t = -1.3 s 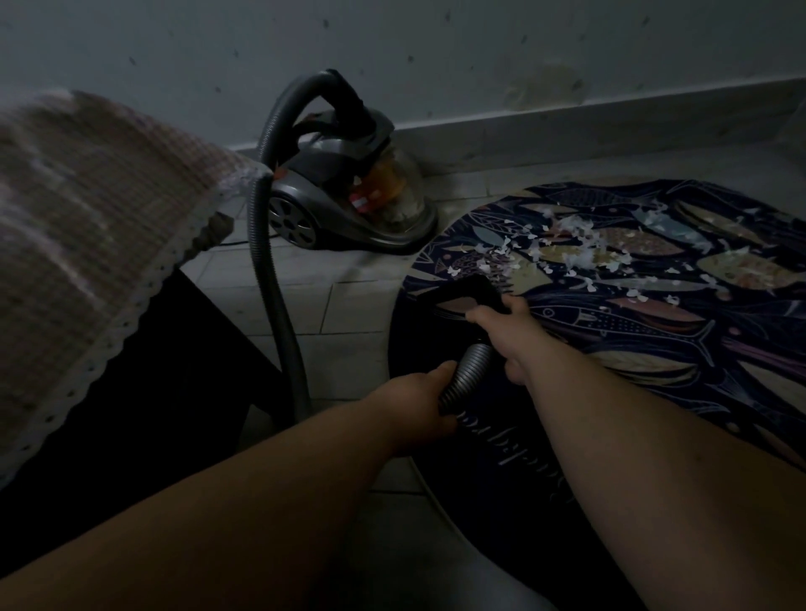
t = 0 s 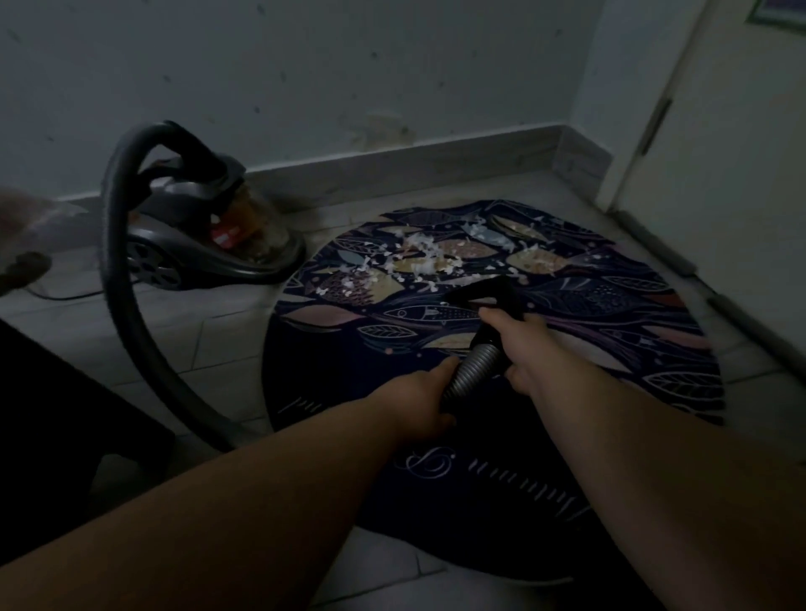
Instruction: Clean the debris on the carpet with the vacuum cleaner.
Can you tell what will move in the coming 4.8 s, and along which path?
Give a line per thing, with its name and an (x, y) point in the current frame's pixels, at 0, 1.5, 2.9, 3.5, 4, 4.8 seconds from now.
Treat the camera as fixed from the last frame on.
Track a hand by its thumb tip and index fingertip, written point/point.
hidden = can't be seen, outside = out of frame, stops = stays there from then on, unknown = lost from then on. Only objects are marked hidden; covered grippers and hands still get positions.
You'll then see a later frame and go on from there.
vacuum hose with black nozzle: (499, 294) (533, 274) (532, 272) (505, 262) (476, 266) (564, 268)
left hand: (459, 415)/(459, 342) (507, 366)/(504, 321) (505, 360)/(500, 313) (486, 346)/(482, 303) (460, 353)/(456, 310) (533, 357)/(535, 316)
right hand: (476, 310)/(504, 318) (520, 288)/(544, 286) (519, 283)/(545, 280) (484, 276)/(516, 272) (462, 280)/(490, 273) (548, 283)/(574, 278)

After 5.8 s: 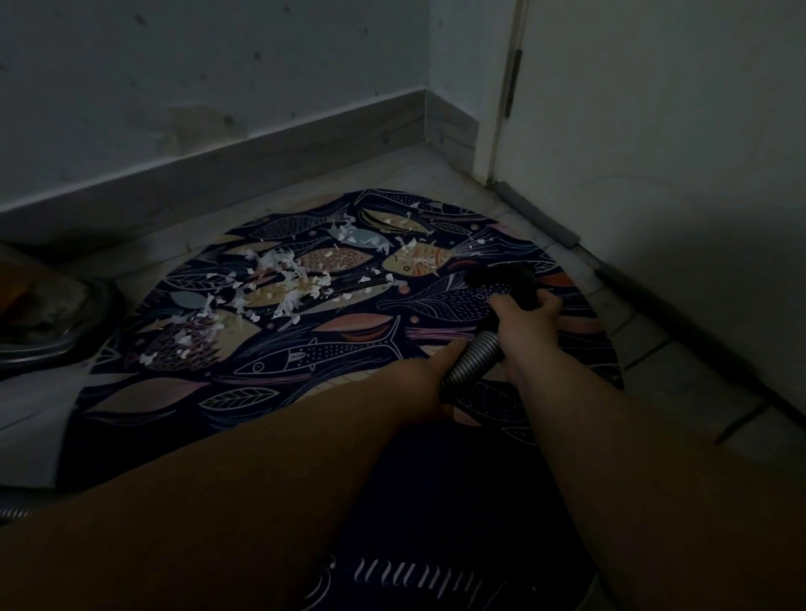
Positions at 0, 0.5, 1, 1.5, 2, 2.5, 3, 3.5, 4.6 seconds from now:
vacuum hose with black nozzle: (516, 278) (484, 268) (448, 271) (404, 278) (358, 286) (299, 303) (271, 304) (272, 312) (168, 325)
left hand: (466, 408)/(464, 326) (440, 401)/(441, 324) (416, 407)/(410, 332) (378, 425)/(375, 342) (337, 438)/(330, 355) (279, 465)/(275, 374) (245, 475)/(241, 381) (250, 478)/(246, 383) (121, 548)/(124, 427)
right hand: (496, 298)/(532, 294) (466, 290)/(498, 281) (432, 296)/(464, 281) (392, 302)/(427, 284) (342, 312)/(381, 289) (289, 329)/(330, 301) (265, 332)/(311, 306) (262, 338)/(308, 309) (165, 359)/(237, 337)

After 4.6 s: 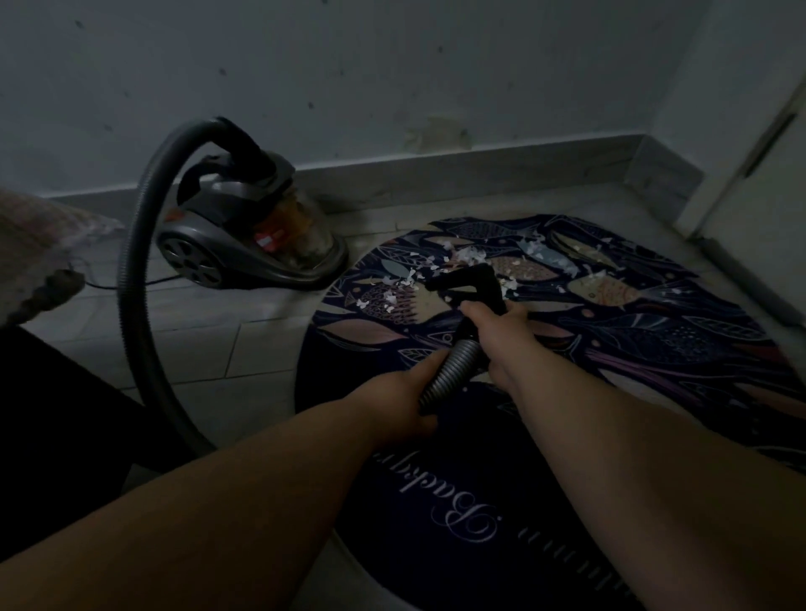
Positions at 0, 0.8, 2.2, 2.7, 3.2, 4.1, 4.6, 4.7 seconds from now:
vacuum hose with black nozzle: (484, 280) (514, 252) (497, 280) (465, 283) (427, 289) (388, 289) (386, 289) (398, 288)
left hand: (439, 417)/(445, 339) (398, 468)/(397, 390) (445, 366)/(456, 307) (420, 372)/(430, 313) (387, 385)/(398, 323) (350, 384)/(358, 322) (351, 383)/(361, 323) (362, 383)/(370, 324)
right hand: (463, 303)/(498, 305) (457, 267)/(493, 293) (479, 291)/(514, 286) (453, 298)/(485, 288) (420, 305)/(450, 294) (381, 306)/(412, 296) (382, 305)/(411, 296) (392, 306)/(422, 299)

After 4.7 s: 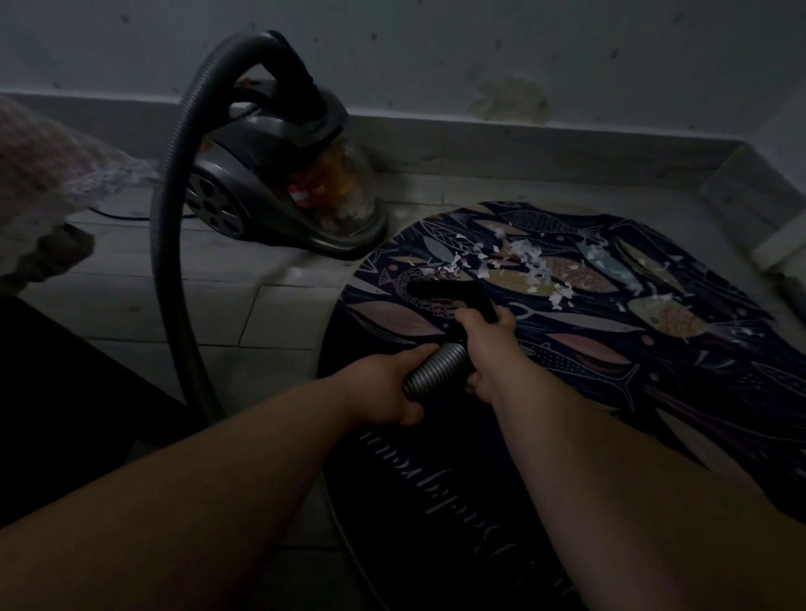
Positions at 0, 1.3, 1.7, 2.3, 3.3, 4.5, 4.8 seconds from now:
vacuum hose with black nozzle: (472, 295) (705, 338) (723, 341) (699, 336) (714, 335) (782, 349) (800, 361)
left hand: (421, 409)/(435, 334) (629, 434)/(649, 365) (644, 438)/(662, 368) (635, 439)/(649, 363) (635, 429)/(646, 356) (709, 434)/(724, 365) (731, 449)/(746, 377)
right hand: (459, 312)/(489, 307) (667, 351)/(694, 359) (682, 353)/(714, 354) (664, 345)/(690, 345) (676, 343)/(709, 348) (733, 350)/(774, 351) (755, 361)/(791, 366)

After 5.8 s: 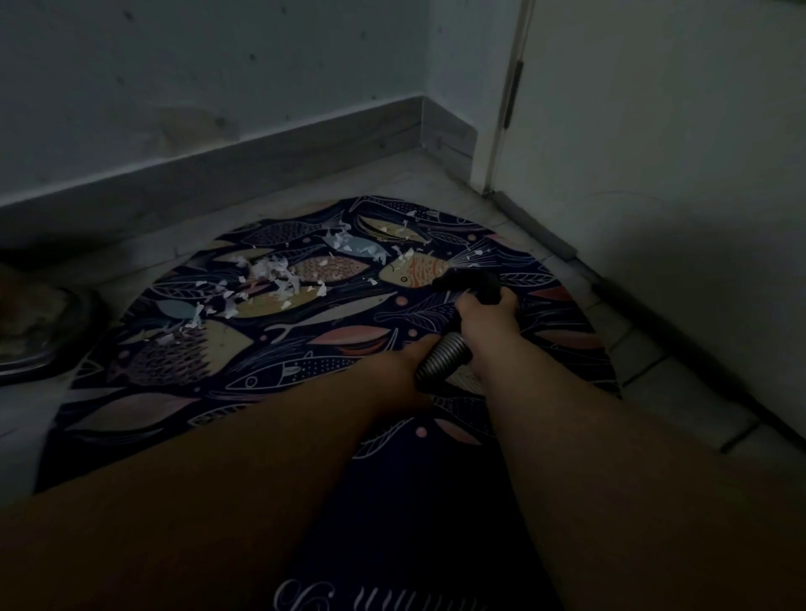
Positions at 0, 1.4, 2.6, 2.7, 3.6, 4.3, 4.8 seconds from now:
vacuum hose with black nozzle: (481, 283) (442, 277) (485, 265) (482, 265) (518, 260) (524, 249) (503, 237)
left hand: (435, 397)/(437, 322) (404, 391)/(406, 319) (438, 380)/(443, 306) (434, 380)/(439, 306) (463, 369)/(465, 299) (459, 350)/(469, 286) (448, 341)/(455, 280)
right hand: (464, 299)/(503, 291) (430, 292)/(467, 280) (466, 283)/(500, 273) (463, 282)/(498, 273) (500, 278)/(538, 272) (502, 269)/(542, 264) (483, 259)/(519, 250)

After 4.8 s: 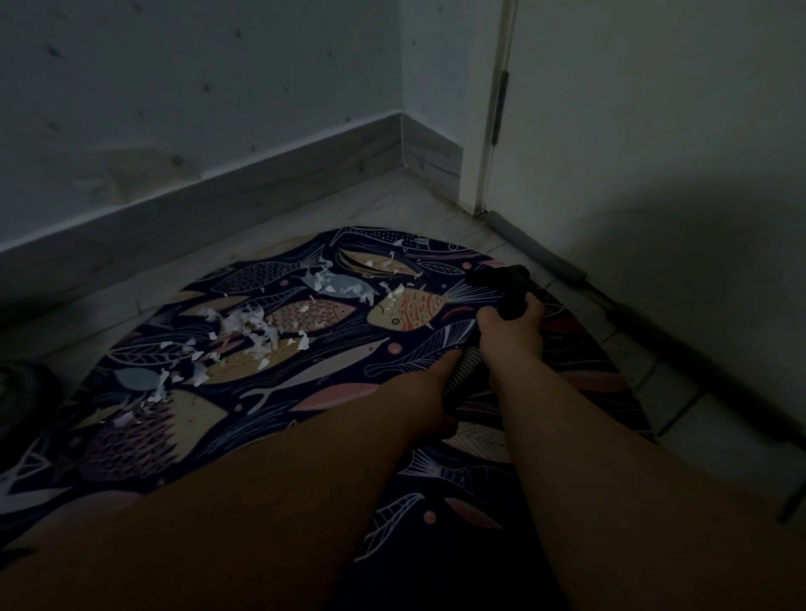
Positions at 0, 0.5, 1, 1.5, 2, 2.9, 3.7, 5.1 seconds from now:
vacuum hose with black nozzle: (509, 285) (484, 286) (451, 294) (428, 299) (414, 311) (448, 278) (420, 254) (394, 255)
left hand: (454, 421)/(455, 339) (436, 427)/(435, 342) (413, 438)/(405, 353) (395, 459)/(392, 363) (388, 476)/(382, 383) (409, 410)/(406, 331) (387, 375)/(377, 304) (379, 379)/(367, 314)
right hand: (486, 311)/(528, 294) (464, 313)/(503, 296) (433, 317)/(471, 301) (414, 324)/(452, 306) (398, 335)/(441, 316) (435, 299)/(470, 287) (410, 279)/(447, 269) (387, 281)/(419, 265)

